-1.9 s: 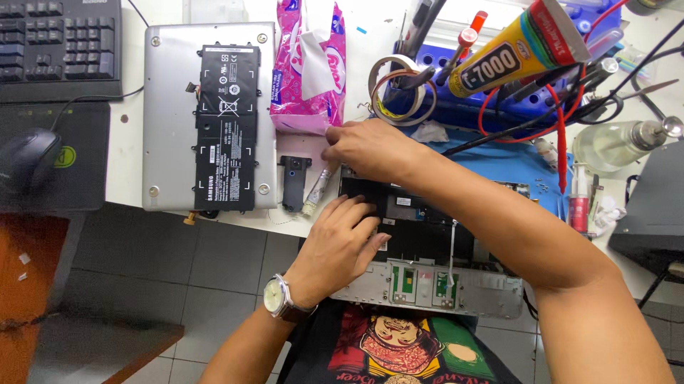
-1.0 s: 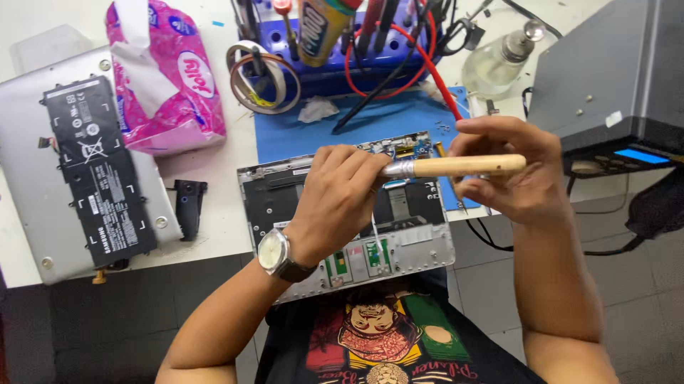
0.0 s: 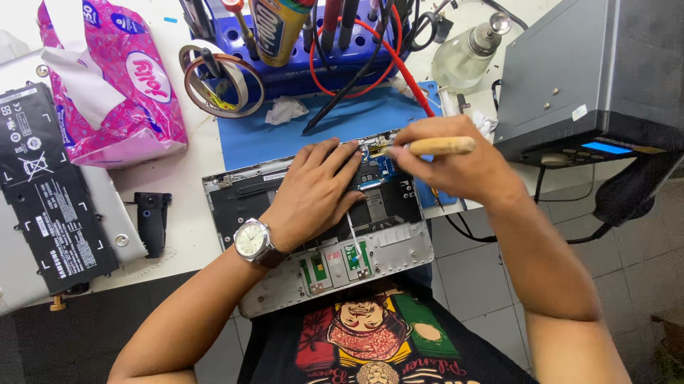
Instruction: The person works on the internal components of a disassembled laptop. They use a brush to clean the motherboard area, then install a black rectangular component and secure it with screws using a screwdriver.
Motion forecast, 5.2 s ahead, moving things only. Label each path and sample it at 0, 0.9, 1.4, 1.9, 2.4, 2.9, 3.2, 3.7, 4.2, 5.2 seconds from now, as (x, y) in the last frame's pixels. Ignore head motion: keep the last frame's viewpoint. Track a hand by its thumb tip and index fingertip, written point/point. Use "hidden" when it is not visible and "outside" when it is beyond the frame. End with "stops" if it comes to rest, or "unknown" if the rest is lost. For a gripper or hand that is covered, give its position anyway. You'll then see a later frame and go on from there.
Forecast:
wooden-handled brush: (425, 147) (461, 140) (468, 144) (469, 148) (463, 153) (460, 146) (427, 148) (301, 132) (302, 126) (312, 132)
left hand: (361, 198)/(359, 157) (381, 192)/(369, 166) (385, 145)/(365, 135) (369, 152)/(369, 154) (378, 169)/(379, 161) (393, 186)/(378, 167) (384, 189)/(381, 160) (327, 204)/(316, 174) (315, 193)/(310, 168) (308, 163)/(298, 142)
right hand: (395, 148)/(390, 149) (418, 135)/(419, 135) (433, 131)/(432, 127) (436, 135)/(436, 132) (428, 138)/(429, 135) (421, 135)/(425, 127) (383, 145)/(406, 117) (325, 130)/(317, 120) (322, 124)/(326, 126) (324, 145)/(321, 141)

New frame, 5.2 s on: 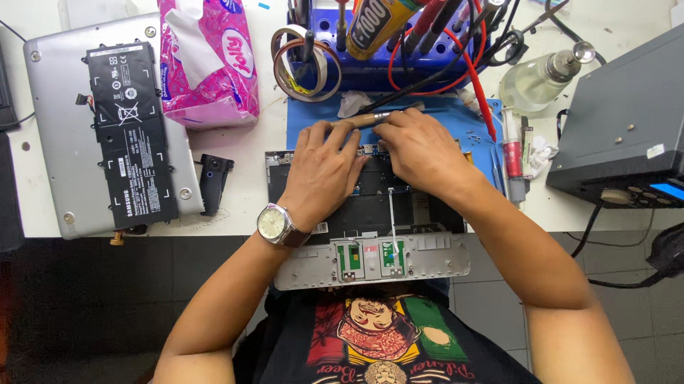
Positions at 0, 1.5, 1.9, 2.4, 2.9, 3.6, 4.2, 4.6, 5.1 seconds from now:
black laptop speaker module: (214, 183) (247, 168) (307, 161) (353, 192) (372, 184) (392, 173) (430, 155) (425, 156) (437, 169)
black laptop speaker module: hidden hidden (295, 174) hidden hidden (380, 172) (359, 174) (350, 170) (333, 173)
left hand: (366, 154)/(359, 134) (283, 233)/(274, 215) (270, 217)/(270, 206) (332, 216)/(331, 170) (368, 201)/(377, 161) (380, 190)/(383, 147) (350, 173)/(355, 138) (339, 169)/(344, 134) (322, 181)/(315, 141)
right hand: (382, 141)/(379, 137) (278, 154)/(282, 141) (330, 144)/(331, 126) (369, 175)/(370, 164) (366, 197)/(382, 136) (387, 200)/(394, 141) (411, 172)/(435, 111) (433, 158)/(446, 125) (441, 169)/(458, 140)

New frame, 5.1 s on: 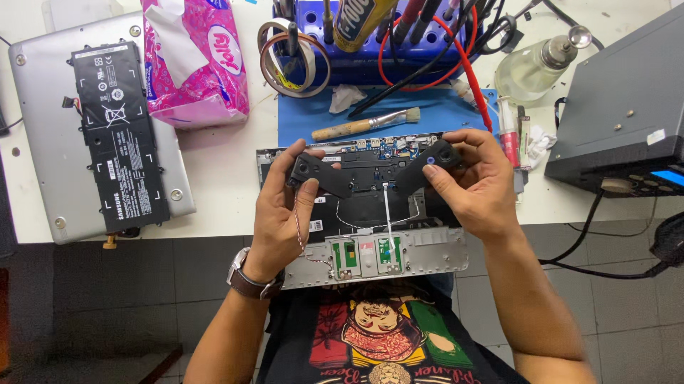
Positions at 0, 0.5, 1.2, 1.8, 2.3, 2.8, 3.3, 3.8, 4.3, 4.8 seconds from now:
black laptop speaker module: (427, 167) (404, 172) (382, 167) (363, 163) (356, 167) (310, 215) stops
black laptop speaker module: (322, 175) (318, 180) (451, 196) (473, 188) (451, 185) (441, 226) (441, 248) (441, 250) stops
left hand: (311, 183)/(302, 143) (331, 198)/(287, 143) (431, 194)/(452, 187) (379, 183)/(351, 157) (359, 181)/(345, 132) (314, 229)/(300, 193) (357, 235)/(347, 196) (404, 275)/(405, 245) (401, 272)/(410, 252) (403, 271)/(411, 253)
right hand: (432, 168)/(449, 137) (414, 169)/(426, 141) (470, 233)/(440, 172) (504, 190)/(511, 143) (477, 184)/(475, 153) (440, 239)/(437, 200) (449, 261)/(446, 233) (450, 265)/(449, 235) (444, 265)/(444, 240) (443, 265)/(448, 236)

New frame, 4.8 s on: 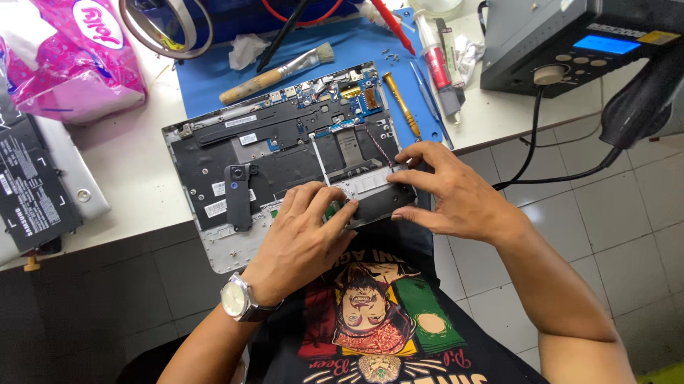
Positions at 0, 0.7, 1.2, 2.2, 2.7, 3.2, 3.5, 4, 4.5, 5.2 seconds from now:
black laptop speaker module: (384, 203) (384, 198) (386, 198) (390, 195) (390, 196) (394, 198) (395, 197) (383, 199) (372, 204) (368, 205)
left hand: (350, 230)/(352, 208) (367, 222)/(369, 194) (377, 215)/(370, 191) (379, 212)/(372, 192) (377, 214)/(374, 190) (378, 215)/(387, 193) (376, 212)/(384, 198) (364, 217)/(362, 194) (354, 221)/(352, 217) (353, 226)/(349, 213)
right hand: (390, 213)/(388, 181) (391, 210)/(386, 182) (395, 205)/(389, 182) (403, 201)/(404, 175) (403, 196)/(400, 177) (401, 174)/(399, 173) (402, 172)/(407, 165) (401, 192)/(404, 168) (381, 211)/(378, 209) (377, 212)/(378, 209)

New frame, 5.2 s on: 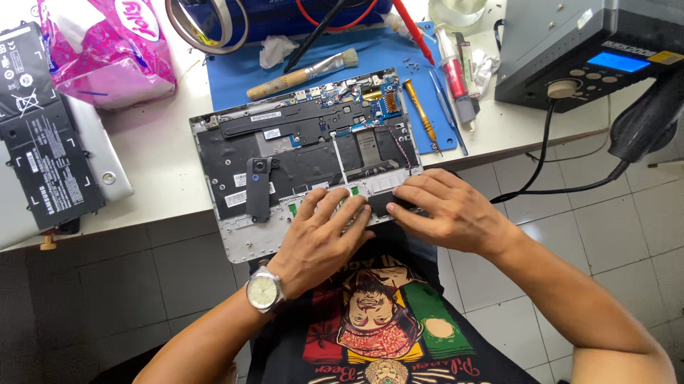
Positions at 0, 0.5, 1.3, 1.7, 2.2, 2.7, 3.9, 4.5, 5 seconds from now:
black laptop speaker module: (259, 189) (259, 189) (259, 189) (259, 189) (259, 189) (260, 180) (251, 228) (256, 237) (244, 246)
black laptop speaker module: (385, 203) (378, 209) (379, 210) (380, 208) (382, 204) (383, 207) (401, 202) stops
left hand: (368, 223)/(365, 211) (363, 223)/(357, 207) (364, 224)/(361, 204) (362, 223)/(358, 202) (305, 198)/(298, 180) (280, 181)/(246, 161) (240, 204)/(243, 198) (233, 236)/(238, 208) (226, 246)/(228, 223)
right hand: (392, 211)/(393, 208) (379, 218)/(377, 205) (376, 220)/(378, 201) (374, 223)/(376, 203) (378, 223)/(376, 196) (370, 230)/(365, 189) (284, 237)/(280, 225) (290, 199)/(290, 197) (263, 255)/(251, 235)

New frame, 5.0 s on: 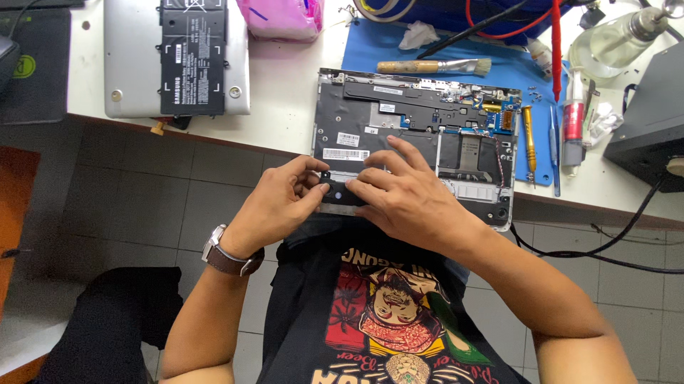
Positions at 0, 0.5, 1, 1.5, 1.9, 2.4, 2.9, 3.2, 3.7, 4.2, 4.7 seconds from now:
black laptop speaker module: (344, 194) (338, 211) (331, 200) (333, 201) (334, 202) (335, 201) (337, 202) (339, 202) (349, 200) stops
left hand: (323, 189)/(328, 170) (312, 183)/(306, 159) (314, 182)/(314, 168) (317, 181)/(316, 165) (316, 184)/(318, 166) (316, 182)/(318, 164) (319, 179)/(320, 176) (320, 179)/(318, 179) (338, 195)/(321, 176) (334, 193)/(319, 178) (334, 186)/(321, 180)
right hand: (353, 209)/(352, 187) (355, 222)/(354, 206) (348, 212)/(347, 197) (351, 212)/(350, 197) (353, 213)/(352, 199) (351, 214)/(350, 199) (348, 212)/(347, 200) (349, 212)/(350, 199) (368, 210)/(364, 193) (368, 222)/(370, 195) (379, 221)/(372, 188)

